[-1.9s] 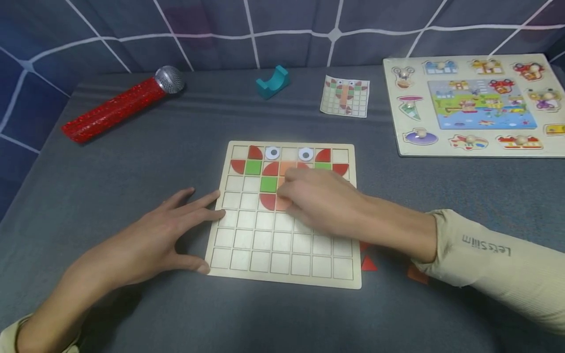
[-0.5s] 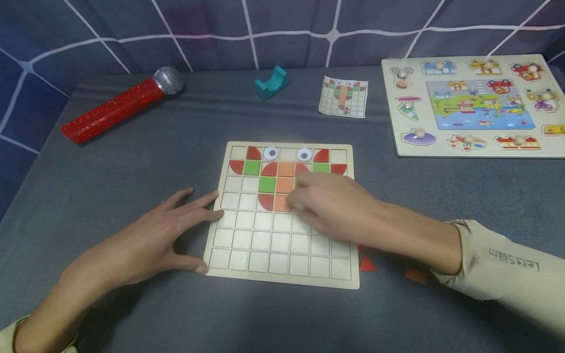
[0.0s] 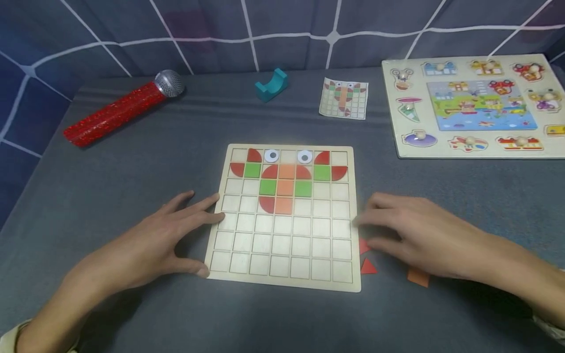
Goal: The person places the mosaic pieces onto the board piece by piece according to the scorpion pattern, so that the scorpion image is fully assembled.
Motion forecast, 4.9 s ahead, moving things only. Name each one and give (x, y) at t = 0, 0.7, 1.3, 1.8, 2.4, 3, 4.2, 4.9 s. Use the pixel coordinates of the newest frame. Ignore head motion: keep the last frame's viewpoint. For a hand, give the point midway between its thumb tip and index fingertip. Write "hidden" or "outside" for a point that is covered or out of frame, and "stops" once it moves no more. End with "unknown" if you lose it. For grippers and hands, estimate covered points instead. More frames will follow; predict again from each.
red quarter-circle tile: hidden (418, 249) (420, 247) (386, 236) (344, 225) (305, 204) stops
right hand: (358, 241) (411, 257) (411, 254) (378, 243) (334, 232) (299, 214) stops

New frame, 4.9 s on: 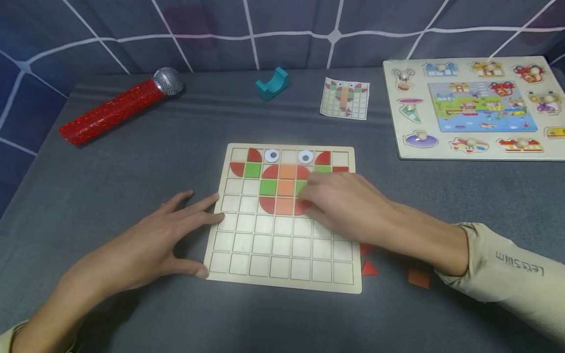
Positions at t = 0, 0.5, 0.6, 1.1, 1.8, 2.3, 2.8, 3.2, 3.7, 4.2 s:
orange square tile: (419, 277) (419, 277) (419, 277) (419, 277) (419, 279) (412, 273) (371, 256) (325, 241) (289, 230) (283, 225)
right hand: (301, 211) (338, 229) (352, 235) (419, 238) (409, 289) (407, 285) (370, 266) (322, 249) (286, 235) (280, 232)

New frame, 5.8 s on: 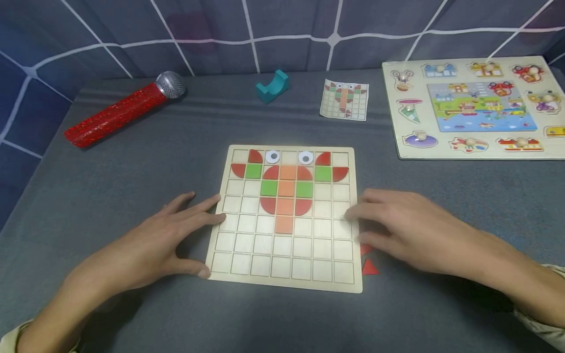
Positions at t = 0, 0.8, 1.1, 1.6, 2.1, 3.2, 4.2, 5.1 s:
red quarter-circle tile: (436, 237) (436, 237) (434, 239) (410, 232) (356, 243) (282, 246) stops
right hand: (350, 235) (431, 244) (431, 247) (407, 240) (350, 253) (279, 253) (284, 254) (291, 253)

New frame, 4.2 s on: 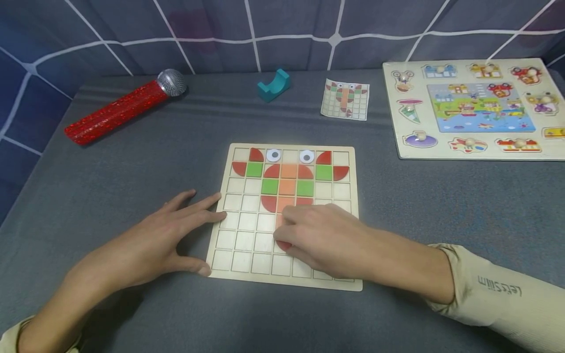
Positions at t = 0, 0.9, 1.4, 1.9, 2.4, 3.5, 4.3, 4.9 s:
red triangle tile: (366, 245) (366, 245) (366, 245) (366, 245) (366, 245) (370, 244) (313, 244) (301, 245)
right hand: (285, 252) (292, 251) (334, 251) (361, 252) (358, 250) (364, 253) (310, 249) (298, 253)

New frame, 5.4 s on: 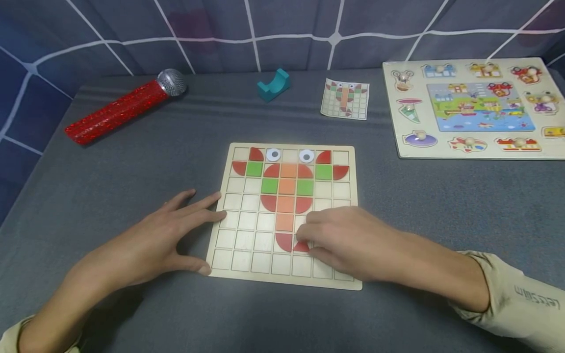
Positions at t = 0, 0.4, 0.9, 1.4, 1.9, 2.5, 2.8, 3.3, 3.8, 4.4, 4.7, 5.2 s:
red triangle tile: (367, 266) (367, 266) (367, 266) (367, 266) (367, 266) (368, 265) (369, 264) (351, 266) (312, 270) (299, 265) stops
right hand: (304, 252) (300, 257) (297, 260) (325, 261) (355, 269) (355, 268) (358, 267) (341, 273) (307, 276) (293, 270) (293, 271) (293, 266)

